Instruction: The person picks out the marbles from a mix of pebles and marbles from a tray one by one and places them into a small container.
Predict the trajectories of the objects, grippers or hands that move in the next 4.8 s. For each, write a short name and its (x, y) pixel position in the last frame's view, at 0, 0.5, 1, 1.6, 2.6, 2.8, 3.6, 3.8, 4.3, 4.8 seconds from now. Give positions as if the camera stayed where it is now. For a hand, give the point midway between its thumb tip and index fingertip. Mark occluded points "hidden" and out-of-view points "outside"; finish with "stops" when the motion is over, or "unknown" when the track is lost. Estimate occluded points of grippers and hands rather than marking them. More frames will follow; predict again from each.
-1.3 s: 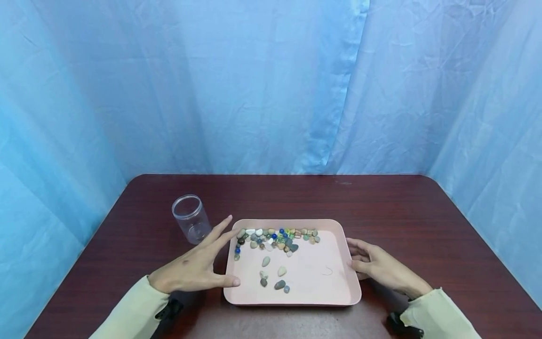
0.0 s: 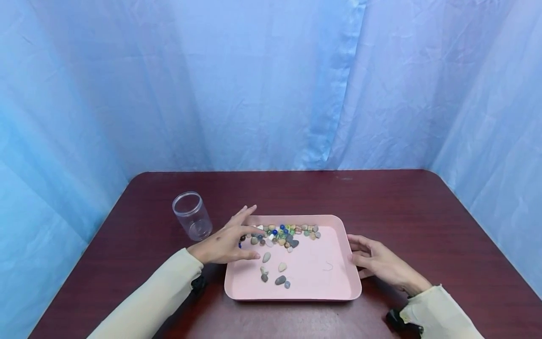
clear marble with reddish swirl: (262, 242) (262, 242) (263, 243) (260, 239) (223, 221) (215, 215) (188, 199) hidden hidden hidden
left hand: (267, 245) (269, 242) (268, 244) (264, 237) (230, 224) (223, 219) (196, 202) (196, 201) (203, 203) (212, 208)

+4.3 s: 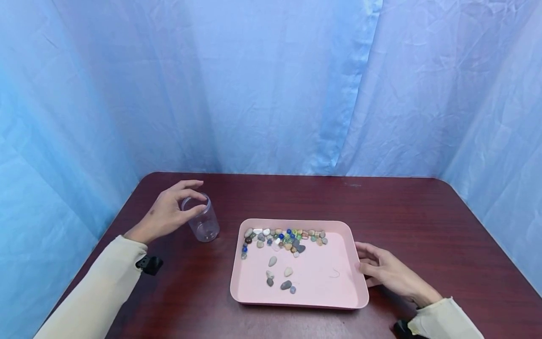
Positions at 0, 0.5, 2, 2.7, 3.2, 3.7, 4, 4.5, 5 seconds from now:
left hand: (212, 204) (220, 209) (247, 247) (252, 252) (250, 253) (249, 255) (249, 257) (250, 254) (248, 252)

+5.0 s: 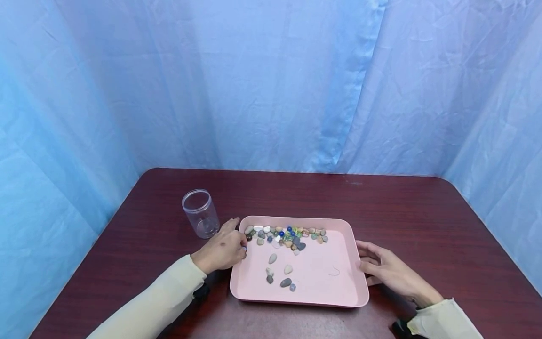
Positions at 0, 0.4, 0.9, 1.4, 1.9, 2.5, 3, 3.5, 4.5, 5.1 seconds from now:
dark blue marble: (246, 249) (246, 243) (247, 235) (244, 225) (232, 214) (213, 198) (198, 193) (193, 194) hidden hidden
left hand: (248, 249) (249, 250) (251, 238) (247, 227) (236, 217) (217, 199) (203, 197) (199, 196) (212, 201) (229, 211)

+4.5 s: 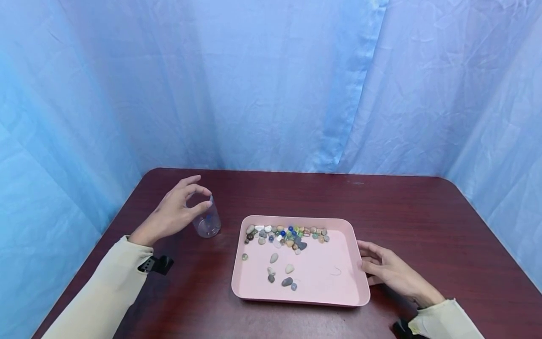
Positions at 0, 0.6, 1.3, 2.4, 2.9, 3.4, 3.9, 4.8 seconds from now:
clear marble with yellow-green swirl: (245, 256) (245, 256) (245, 256) (245, 256) (245, 256) (245, 255) (246, 250) (234, 215)
left hand: (214, 200) (230, 211) (247, 235) (254, 253) (250, 256) (248, 258) (250, 253) (238, 220)

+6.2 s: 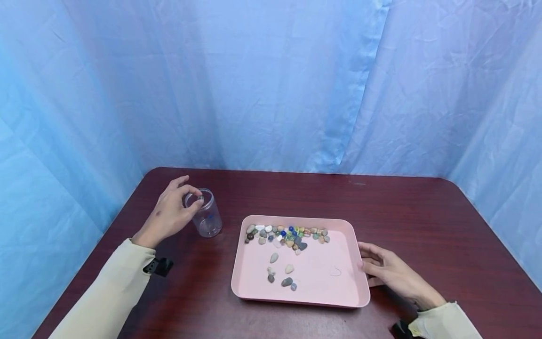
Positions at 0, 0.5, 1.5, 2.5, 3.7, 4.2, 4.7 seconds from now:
left hand: (207, 200) (212, 201) (240, 206) (269, 230) (275, 238) (275, 241) (267, 237)

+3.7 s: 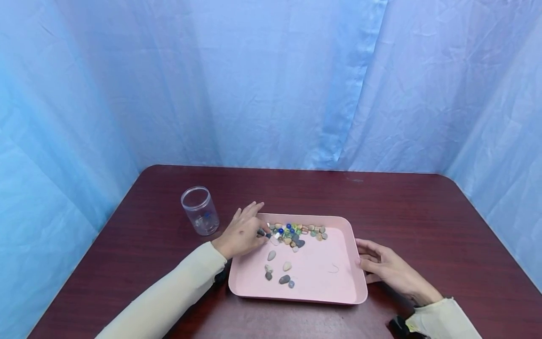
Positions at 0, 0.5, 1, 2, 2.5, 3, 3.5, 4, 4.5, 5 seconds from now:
clear marble with blue swirl: (268, 236) (267, 237) (261, 233) (236, 212) (222, 199) (203, 192) (193, 191) (193, 192) (195, 193) hidden
left hand: (272, 236) (273, 239) (264, 235) (243, 216) (226, 203) (209, 195) (199, 194) (199, 195) (200, 196) (204, 195)

